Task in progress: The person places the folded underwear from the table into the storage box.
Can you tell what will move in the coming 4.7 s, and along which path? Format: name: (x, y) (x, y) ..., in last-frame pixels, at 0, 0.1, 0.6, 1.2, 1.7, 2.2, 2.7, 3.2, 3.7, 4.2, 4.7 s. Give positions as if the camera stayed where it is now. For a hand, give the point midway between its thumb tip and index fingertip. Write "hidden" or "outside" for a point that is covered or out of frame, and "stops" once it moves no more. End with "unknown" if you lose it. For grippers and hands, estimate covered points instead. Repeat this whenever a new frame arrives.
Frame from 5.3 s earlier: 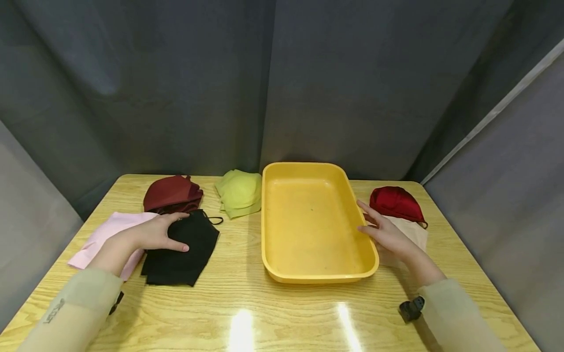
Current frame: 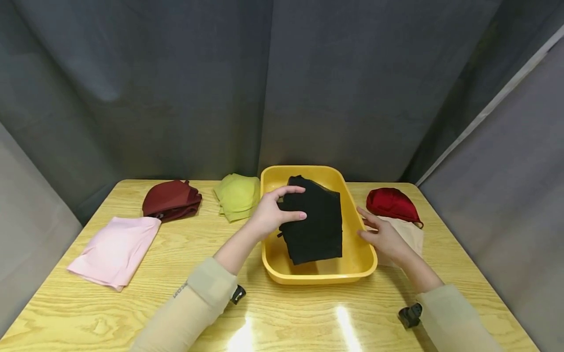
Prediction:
black folded bra: (311, 221) (312, 225) (310, 238) (309, 243) (309, 246) stops
left hand: (313, 202) (314, 205) (320, 223) (318, 231) (314, 234) (314, 232) (314, 227) (308, 221) (291, 215) (263, 210) (222, 203)

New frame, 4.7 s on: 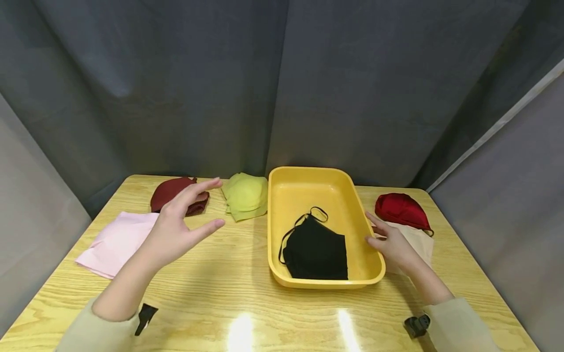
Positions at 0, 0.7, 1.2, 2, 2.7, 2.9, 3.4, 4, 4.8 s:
left hand: (231, 202) (179, 195) (153, 198) (138, 209) (135, 222) (134, 224) (135, 223) (126, 218) (134, 221)

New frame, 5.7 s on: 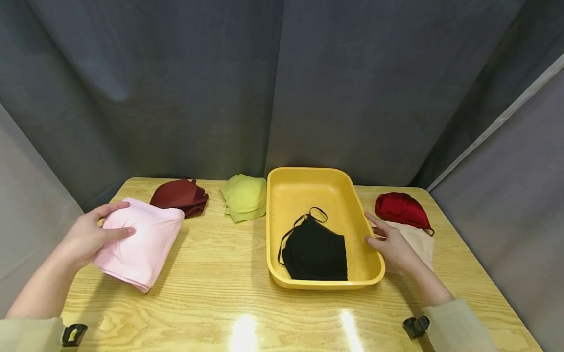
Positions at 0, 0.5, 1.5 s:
pink folded bra: (140, 242) (145, 231) (174, 205)
left hand: (146, 215) (148, 204) (170, 180)

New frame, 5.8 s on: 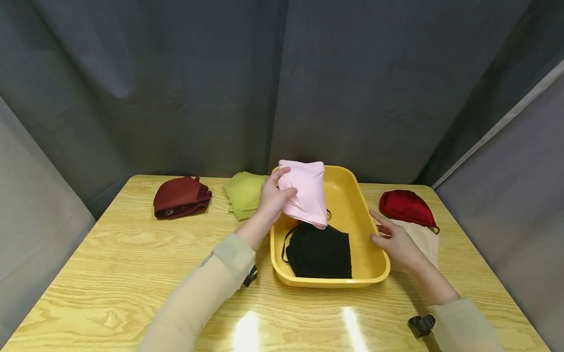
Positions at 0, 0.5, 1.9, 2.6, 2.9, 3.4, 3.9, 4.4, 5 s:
pink folded bra: (302, 193) (307, 195) (313, 203) stops
left hand: (302, 180) (307, 185) (310, 193) (312, 196) (312, 195) (312, 194) (307, 190) (295, 182) (274, 175)

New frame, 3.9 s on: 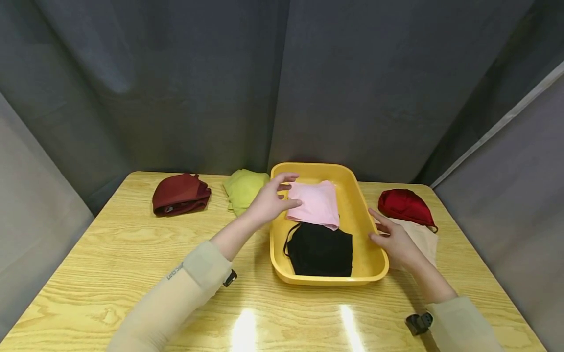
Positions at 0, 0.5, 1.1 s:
left hand: (307, 189) (295, 181) (275, 174)

